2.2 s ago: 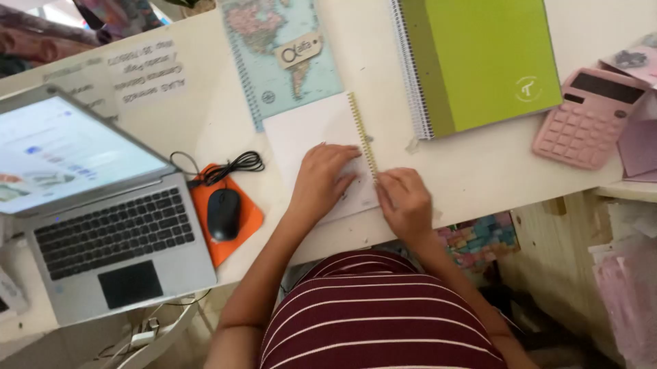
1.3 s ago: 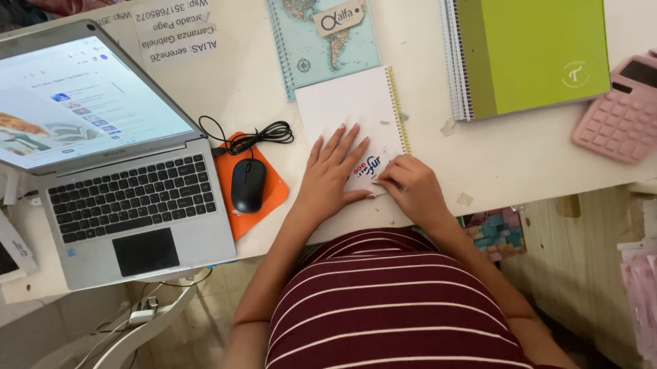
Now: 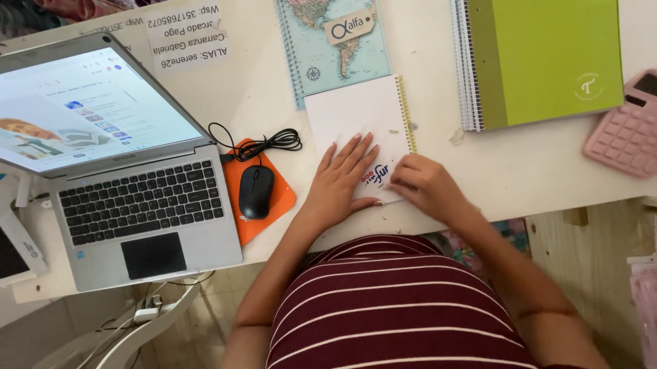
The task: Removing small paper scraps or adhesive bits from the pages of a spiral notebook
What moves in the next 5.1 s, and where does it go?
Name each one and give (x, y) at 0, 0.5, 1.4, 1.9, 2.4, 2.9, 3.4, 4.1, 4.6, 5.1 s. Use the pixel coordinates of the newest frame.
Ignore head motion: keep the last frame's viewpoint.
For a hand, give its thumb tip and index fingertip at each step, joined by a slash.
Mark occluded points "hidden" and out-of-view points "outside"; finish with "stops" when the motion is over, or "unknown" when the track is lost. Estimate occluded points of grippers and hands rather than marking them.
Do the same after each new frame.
right hand: (388, 187)/(394, 182) (387, 195)/(395, 209) (392, 191)/(395, 206) (389, 189)/(393, 203) (393, 189)/(396, 202) (384, 186)/(387, 201) (387, 187)/(389, 201) (389, 188)/(393, 201) stops

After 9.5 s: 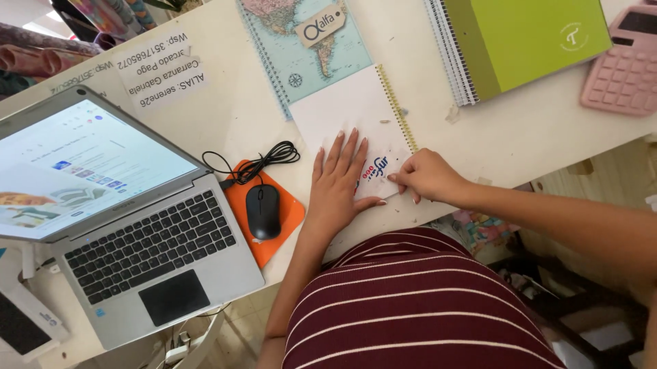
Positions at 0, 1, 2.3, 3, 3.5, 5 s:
right hand: (394, 179)/(399, 192) (390, 176)/(395, 189) (396, 176)/(399, 187) (384, 181)/(394, 187) (379, 180)/(401, 167) (378, 179)/(396, 163)

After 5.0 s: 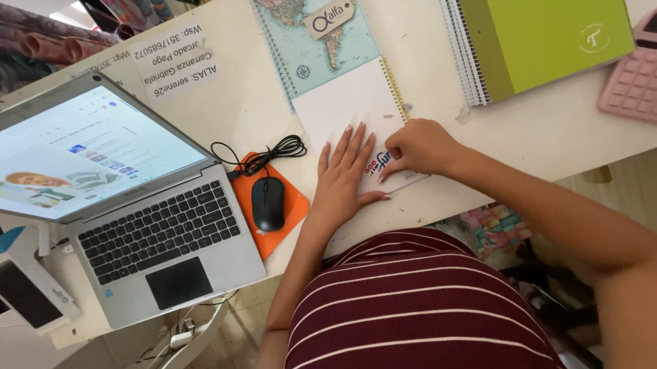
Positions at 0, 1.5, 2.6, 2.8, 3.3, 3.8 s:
left hand: (389, 200)/(373, 137) (390, 199)/(373, 136) (387, 169)/(376, 174) (383, 167)/(374, 173) (392, 172)/(378, 165) (385, 159)/(376, 168)
right hand: (384, 175)/(403, 160) (382, 173)/(403, 162) (392, 145)/(405, 161) (393, 146)/(406, 161) (395, 150)/(407, 162) (395, 151)/(407, 162)

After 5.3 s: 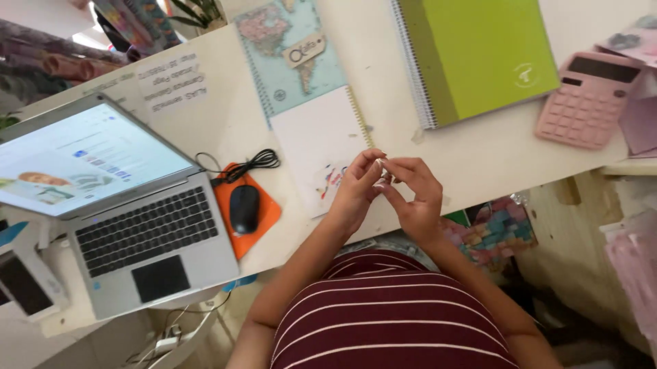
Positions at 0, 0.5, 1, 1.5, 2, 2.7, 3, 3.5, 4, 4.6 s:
small crumpled adhesive scrap: (384, 171) (417, 139) (408, 140) (398, 141) stops
left hand: (382, 161)/(384, 155) (399, 150)/(412, 144) (336, 153)/(333, 139) (343, 192)/(317, 156) (343, 172)/(312, 146) (349, 180)/(318, 150) (328, 163)/(319, 147) (347, 201)/(346, 172) (340, 188)/(331, 164) (334, 177)/(328, 180)
right hand: (375, 182)/(382, 161) (426, 132)/(422, 123) (385, 139)/(379, 130) (345, 179)/(355, 175) (352, 173)/(352, 174) (357, 180)/(367, 179) (359, 180)/(366, 179) (363, 174)/(365, 172) (356, 184)/(359, 183) (358, 180)/(359, 180)

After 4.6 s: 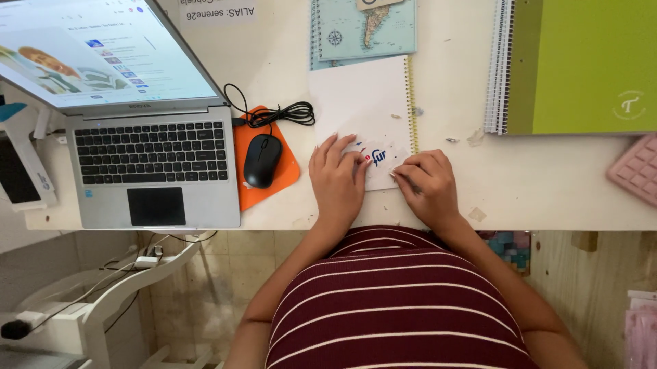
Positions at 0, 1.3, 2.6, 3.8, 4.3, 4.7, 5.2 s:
left hand: (370, 160)/(362, 162) (419, 166)/(420, 161) (386, 186)/(386, 131) (387, 193)/(378, 124) (387, 195)/(379, 124) (384, 196)/(379, 125) (385, 175)/(375, 155)
right hand: (395, 171)/(396, 171) (428, 172)/(438, 163) (394, 180)/(391, 172) (385, 184)/(387, 178) (383, 182)/(383, 173) (378, 180)/(377, 167) (394, 166)/(390, 153)

